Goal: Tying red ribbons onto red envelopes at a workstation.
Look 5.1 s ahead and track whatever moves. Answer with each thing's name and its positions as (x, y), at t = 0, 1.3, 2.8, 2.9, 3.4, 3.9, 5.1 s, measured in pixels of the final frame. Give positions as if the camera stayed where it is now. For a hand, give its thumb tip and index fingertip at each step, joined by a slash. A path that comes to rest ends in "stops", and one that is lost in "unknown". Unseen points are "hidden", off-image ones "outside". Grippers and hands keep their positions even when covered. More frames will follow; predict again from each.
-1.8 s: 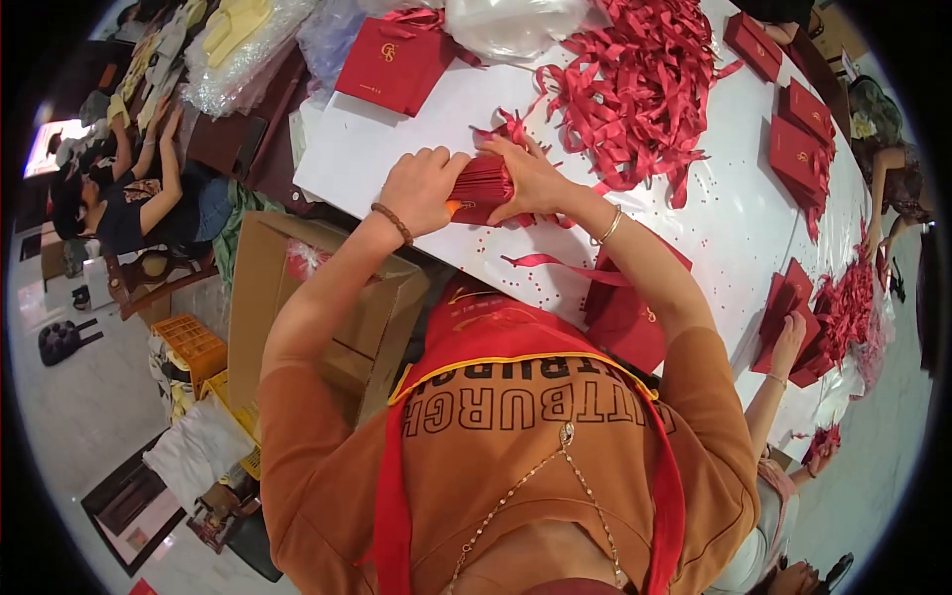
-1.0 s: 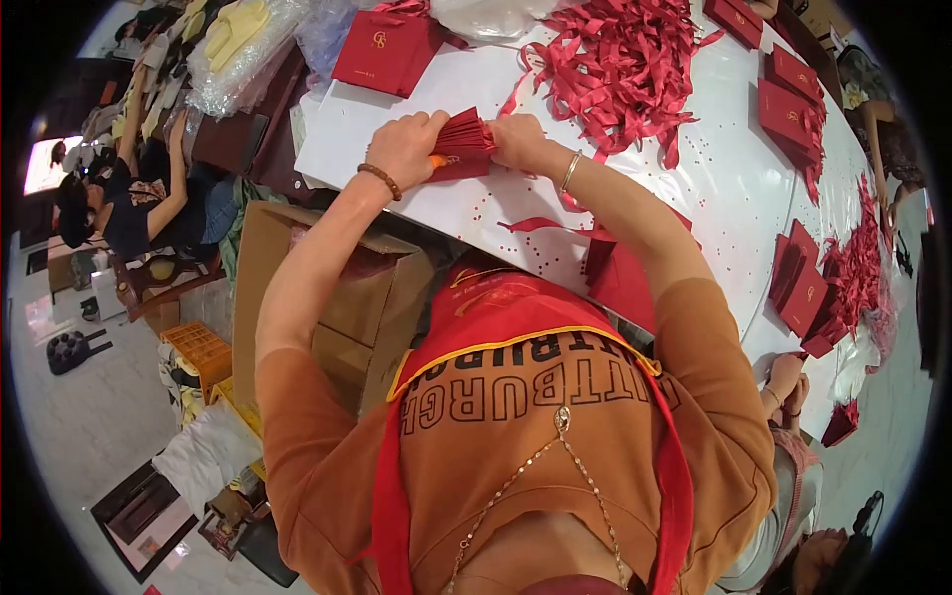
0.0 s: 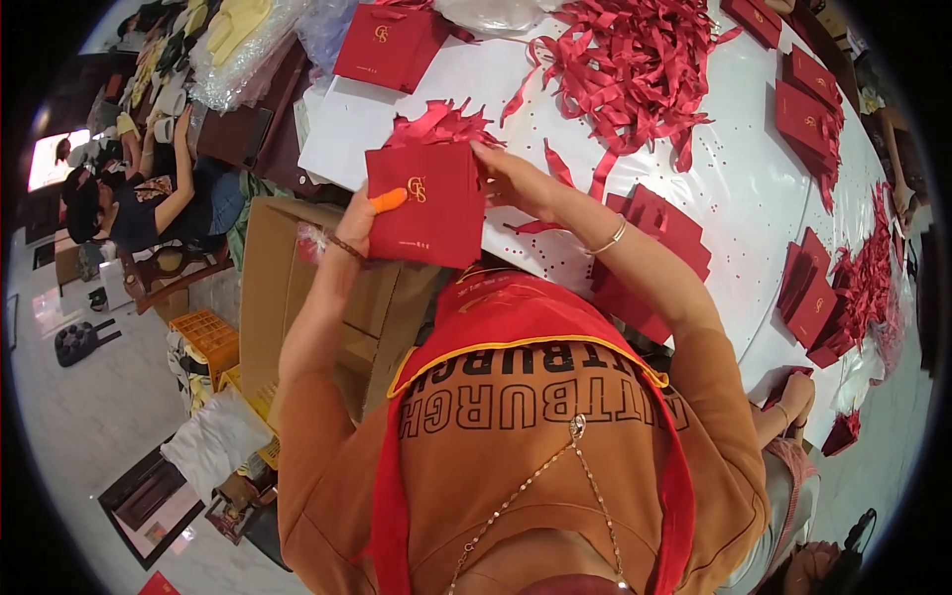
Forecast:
stack of red gift bags with ribbon handles: (427, 201) (479, 258) (449, 237) (448, 236) (321, 165) (350, 158) (354, 130)
left hand: (404, 195)/(408, 173) (438, 251)/(460, 231) (429, 224)/(439, 204) (425, 224)/(433, 201) (300, 157)/(315, 137) (332, 140)/(342, 126) (335, 115)/(331, 89)
right hand: (477, 140)/(461, 172) (517, 140)/(512, 140) (485, 184)/(471, 192) (470, 199)/(478, 187) (321, 132)/(340, 112) (392, 89)/(454, 79) (407, 15)/(468, 26)

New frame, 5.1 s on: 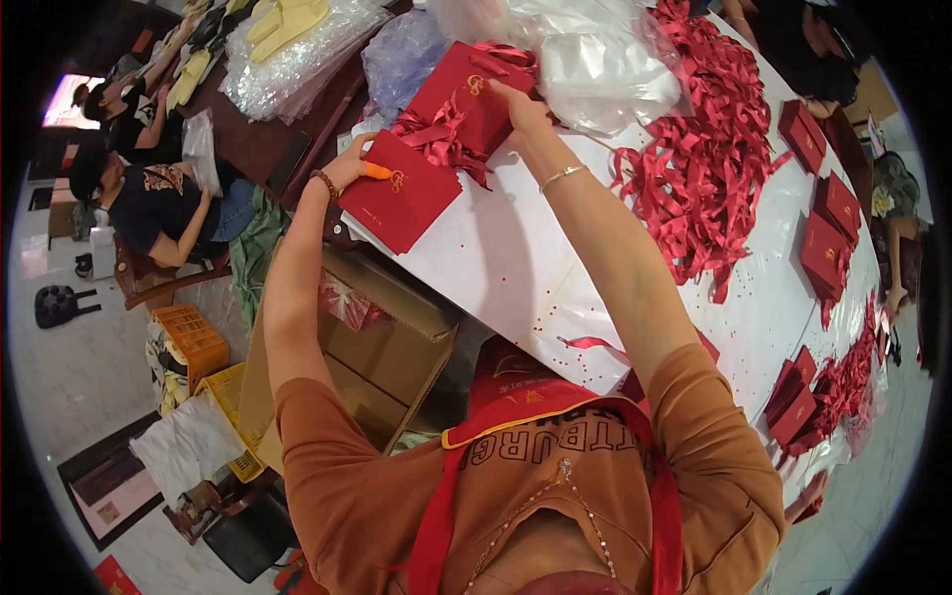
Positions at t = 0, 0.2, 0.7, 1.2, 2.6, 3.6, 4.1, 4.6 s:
red gift bag with gold logo: (680, 373) (680, 373) (680, 373) (666, 388) (645, 387) (641, 396) stops
red satin ribbon: (595, 344) (595, 344) (595, 344) (595, 344) (622, 339) (596, 359) stops
left hand: (388, 176)/(383, 139) (367, 169)/(358, 125) (558, 326)/(566, 304) (622, 334)/(623, 321) (634, 329)/(638, 315) (657, 369)/(666, 359) stops
right hand: (491, 84)/(542, 105) (508, 177)/(525, 159) (731, 357)/(735, 343) (678, 377)/(694, 363) (659, 362)/(672, 349) (669, 379)/(672, 366) (667, 374)/(671, 355) (667, 376)/(671, 356)

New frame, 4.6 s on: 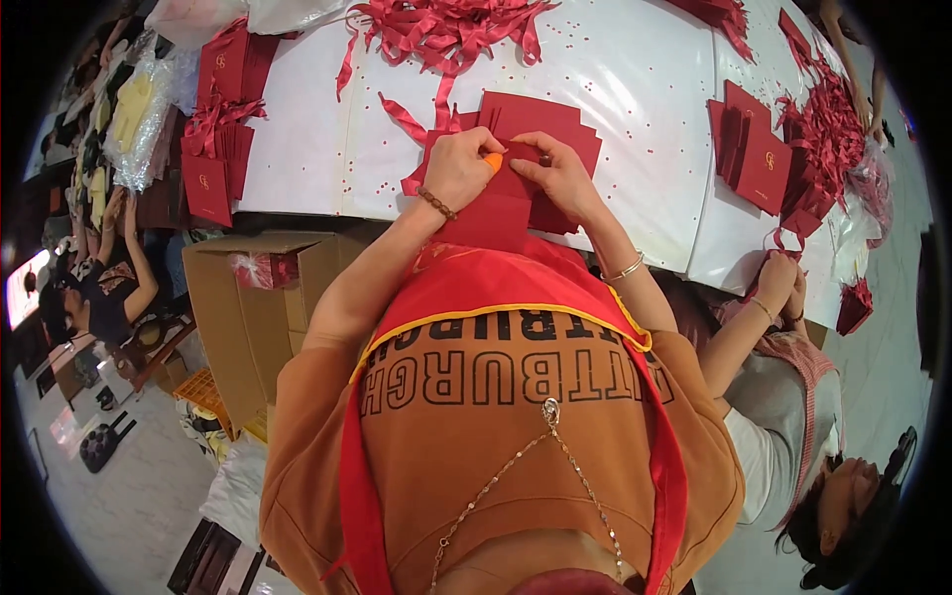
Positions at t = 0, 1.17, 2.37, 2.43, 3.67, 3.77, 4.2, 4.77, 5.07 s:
red gift bag with gold logo: (488, 202) (472, 207) (443, 194) (442, 196) (512, 181) (510, 177) (502, 182) (509, 188) (509, 193)
red satin ribbon: (415, 181) (467, 189) (446, 113) (445, 115) (486, 118) stops
red satin ribbon: (421, 131) (421, 131) hidden hidden (431, 137) (431, 139) (429, 138) (430, 158) (428, 133)
left hand: (496, 154)/(498, 150) (487, 146)/(480, 138) (443, 44)/(452, 51) (434, 40)/(444, 46) (393, 107)/(379, 111) (396, 103)/(382, 106) (379, 106)/(374, 102) (435, 133)/(445, 108) (477, 156)/(488, 148)
right hand: (514, 166)/(513, 144) (507, 168)/(509, 150) (482, 185)/(480, 162) (484, 183)/(483, 160) (544, 153)/(561, 122) (549, 146)/(565, 120) (498, 165)/(504, 132) (503, 155)/(506, 139) (503, 155)/(503, 138)

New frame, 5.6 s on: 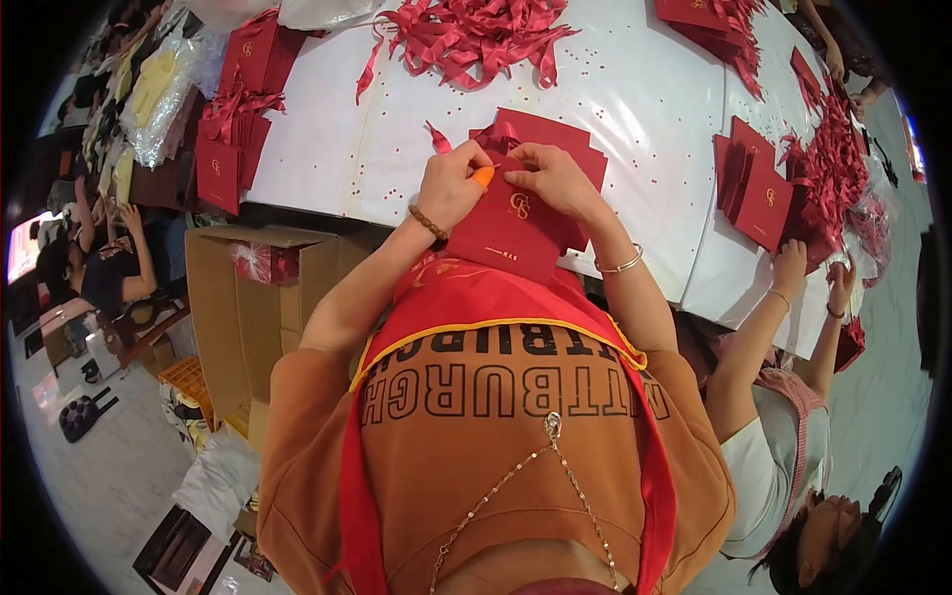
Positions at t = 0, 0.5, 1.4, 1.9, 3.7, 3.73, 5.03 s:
red gift bag with gold logo: (512, 214) (509, 216) (508, 223) (509, 222) (504, 225) stops
red satin ribbon: (442, 146) (440, 143) (454, 207) (455, 187) (451, 173) stops
left hand: (486, 170)/(488, 165) (489, 167)/(493, 164) (490, 169)/(483, 176) (477, 103)/(471, 113) (519, 167)/(521, 159) (523, 174)/(526, 165) (530, 194)/(528, 179)
right hand: (509, 176)/(510, 159) (509, 177)/(510, 157) (501, 191)/(511, 180) (502, 187)/(505, 181) (547, 197)/(551, 182) (546, 197)/(549, 182) (543, 202)/(542, 191)

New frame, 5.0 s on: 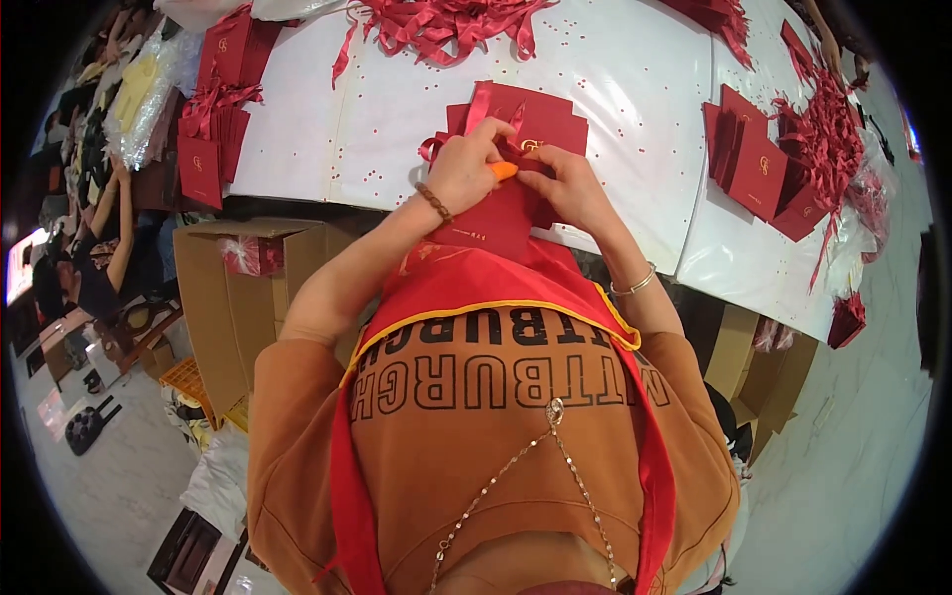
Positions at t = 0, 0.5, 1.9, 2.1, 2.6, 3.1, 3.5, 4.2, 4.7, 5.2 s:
red gift bag with gold logo: (483, 205) (470, 203) (468, 197) (463, 192) (460, 157) (421, 166) (310, 148) (299, 152) stops
red satin ribbon: (431, 150) (469, 172) (483, 162) (496, 141) (300, 119) stops
red gift bag with gold logo: (535, 128) (535, 128) (535, 128) (535, 128) (535, 128) (535, 128) (518, 151) (512, 154) (498, 160) (502, 165)
red satin ribbon: hidden hidden hidden hidden hidden hidden hidden (441, 91) (432, 101) (423, 103)
left hand: (511, 167)/(508, 151) (499, 154)/(491, 160) (508, 131)/(483, 133) (513, 111)/(487, 116) (426, 83)/(421, 74) (413, 136)/(403, 103) (288, 132)/(267, 124) (417, 135)/(412, 131) (387, 83)/(361, 86) (248, 139)/(232, 143)
right hand: (525, 175)/(523, 163) (509, 172)/(507, 160) (510, 173)/(512, 159) (502, 181)/(508, 153) (507, 163)/(519, 137) (488, 126)/(495, 108) (550, 112)/(552, 104) (502, 164)/(523, 122) (496, 165)/(509, 123) (502, 161)/(518, 124)

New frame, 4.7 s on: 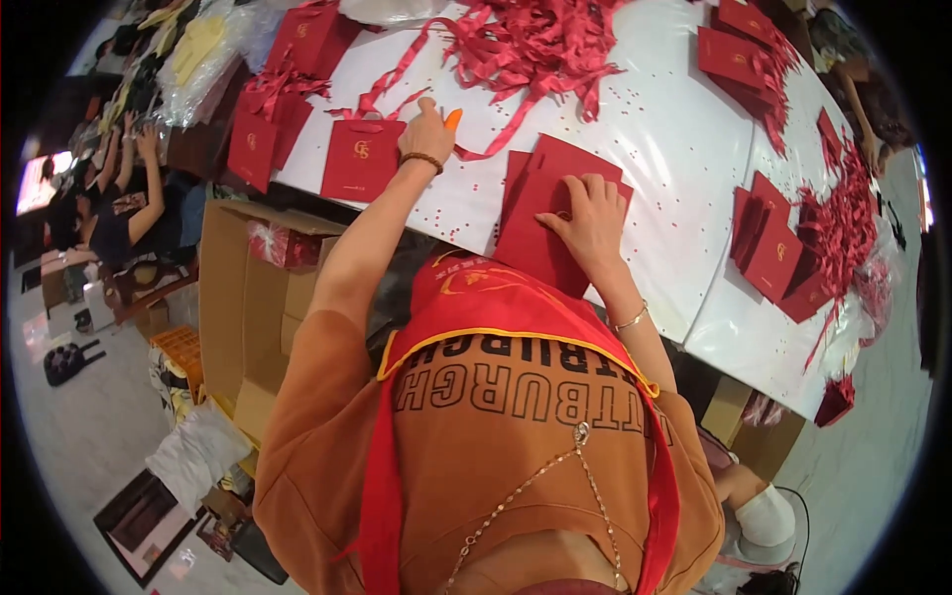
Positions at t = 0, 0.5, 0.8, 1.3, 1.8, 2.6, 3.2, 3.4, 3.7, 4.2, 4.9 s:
red gift bag with gold logo: (555, 216) (556, 219) (549, 219) (546, 219) (548, 218) (550, 215) (551, 211) (551, 214) (549, 213) (555, 225) (551, 239)
red satin ribbon: (498, 143) (489, 143) (489, 143) (489, 143) (489, 143) (489, 143) (489, 143) (489, 143) (485, 146) (466, 140) (436, 194)
left hand: (455, 113)/(429, 109) (307, 131)/(290, 131) (261, 172)/(242, 192) (253, 154)/(238, 158) (257, 146)/(243, 142) (297, 93)/(284, 90) (308, 85)/(310, 74) (423, 113)/(420, 109) (454, 113)/(443, 111) (473, 116)/(482, 115) (535, 192)/(535, 185)

